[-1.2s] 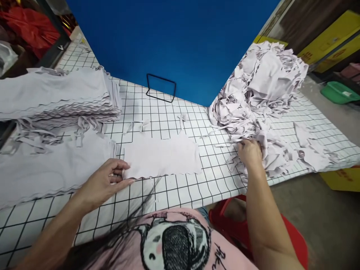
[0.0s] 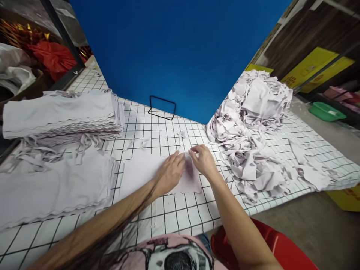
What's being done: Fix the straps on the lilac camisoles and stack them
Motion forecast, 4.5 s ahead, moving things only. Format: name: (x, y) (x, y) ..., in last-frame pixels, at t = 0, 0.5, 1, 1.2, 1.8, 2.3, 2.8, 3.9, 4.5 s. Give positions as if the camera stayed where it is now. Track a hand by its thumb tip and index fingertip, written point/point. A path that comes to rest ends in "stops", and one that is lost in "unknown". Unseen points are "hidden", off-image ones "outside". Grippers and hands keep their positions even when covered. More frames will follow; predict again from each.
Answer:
left hand: (182, 169)/(186, 161) (189, 167)/(190, 155) (186, 167)/(192, 157) (186, 165)/(188, 159) (188, 167)/(190, 157) (185, 156)/(187, 152) (182, 150)/(180, 153) (179, 165)/(176, 165) (178, 165)/(175, 168)
right hand: (189, 152)/(190, 151) (181, 131)/(181, 130) (190, 155)/(190, 155) (182, 155)/(188, 158) (207, 179)/(200, 184) (193, 151)/(193, 155) (186, 142)/(186, 144) (180, 158)/(177, 160) (178, 162)/(178, 164)

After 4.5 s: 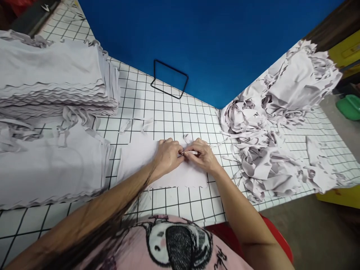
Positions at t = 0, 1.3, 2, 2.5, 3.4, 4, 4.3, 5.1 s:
left hand: (183, 155)/(180, 158) (183, 155)/(182, 158) (183, 155)/(182, 158) (185, 155)/(182, 158) (187, 154)/(184, 156) (188, 156)/(184, 153) (189, 155)/(191, 139) (189, 155)/(191, 139)
right hand: (185, 153)/(184, 155) (187, 153)/(186, 154) (187, 154)/(186, 155) (191, 151)/(190, 157) (188, 148)/(190, 153) (190, 119)/(191, 120) (188, 121)/(193, 124) (191, 115)/(198, 123)

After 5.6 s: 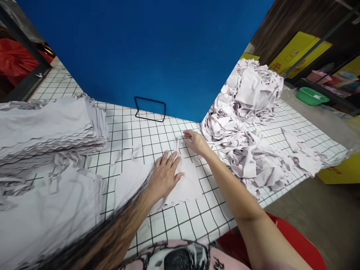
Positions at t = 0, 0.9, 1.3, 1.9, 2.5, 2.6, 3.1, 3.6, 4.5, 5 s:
lilac camisole: (157, 184) (158, 192) (149, 201) (158, 194) (153, 193) (153, 193) (151, 196) (151, 195) (157, 191) (156, 192)
left hand: (182, 172)/(181, 158) (146, 185)/(147, 172) (147, 187)/(149, 172) (144, 185)/(148, 169) (153, 190)/(146, 166) (154, 191)/(146, 165) (149, 186)/(149, 181) (145, 183)/(148, 188) (152, 180)/(150, 178) (152, 180)/(149, 184)
right hand: (184, 141)/(183, 135) (135, 160)/(142, 162) (127, 203)/(130, 199) (136, 181)/(142, 179) (161, 202)/(163, 210) (164, 197)/(164, 206) (147, 173)/(156, 177) (149, 171)/(150, 167) (154, 169)/(156, 171) (152, 177)/(153, 178)

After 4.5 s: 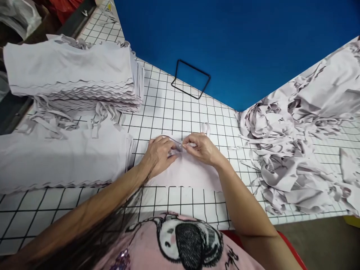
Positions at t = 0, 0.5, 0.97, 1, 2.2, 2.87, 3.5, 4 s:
left hand: (178, 155)/(175, 152) (177, 155)/(173, 158) (177, 155)/(173, 158) (177, 155)/(173, 158) (179, 155)/(174, 157) (179, 157)/(174, 157) (181, 158)/(183, 143) (180, 158)/(182, 138)
right hand: (184, 146)/(185, 148) (179, 152)/(179, 154) (179, 153)/(180, 155) (179, 153)/(180, 155) (179, 152)/(181, 155) (181, 130)/(181, 129) (163, 115)/(168, 116) (193, 150)/(195, 135)

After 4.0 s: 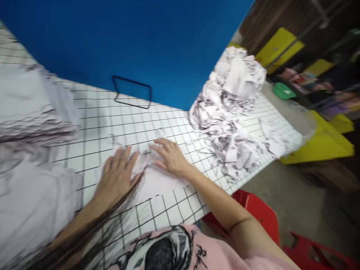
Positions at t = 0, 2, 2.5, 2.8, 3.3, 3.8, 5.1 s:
lilac camisole: (145, 177) (154, 184) stops
lilac camisole: hidden (161, 228) (162, 225) (163, 224) (157, 205) (160, 184) (168, 173)
left hand: (143, 171)/(140, 151) (151, 205)/(145, 207) (150, 204)/(146, 205) (151, 202)/(145, 203) (130, 208)/(127, 191) (118, 204)/(112, 213) (108, 182)/(108, 179)

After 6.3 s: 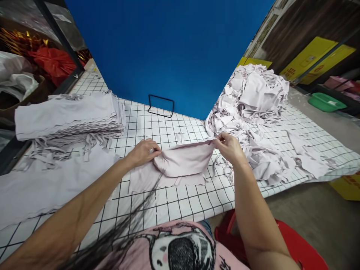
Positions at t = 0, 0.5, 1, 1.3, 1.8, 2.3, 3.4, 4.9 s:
lilac camisole: (184, 160) (176, 164) (182, 163) (199, 161) (207, 164) (192, 149) (231, 151) (184, 118)
left hand: (163, 152)/(160, 155) (182, 145)/(173, 151) (196, 134)/(185, 143) (195, 166)/(194, 169) (199, 169)/(202, 163) (162, 150)/(161, 153) (164, 142)/(168, 140) (143, 112)/(138, 107)
right hand: (216, 141)/(218, 144) (172, 154)/(179, 153) (185, 147)/(189, 150) (209, 136)/(217, 139) (220, 142)/(218, 128) (237, 131)/(236, 129) (246, 114)/(247, 114) (232, 92)/(237, 78)

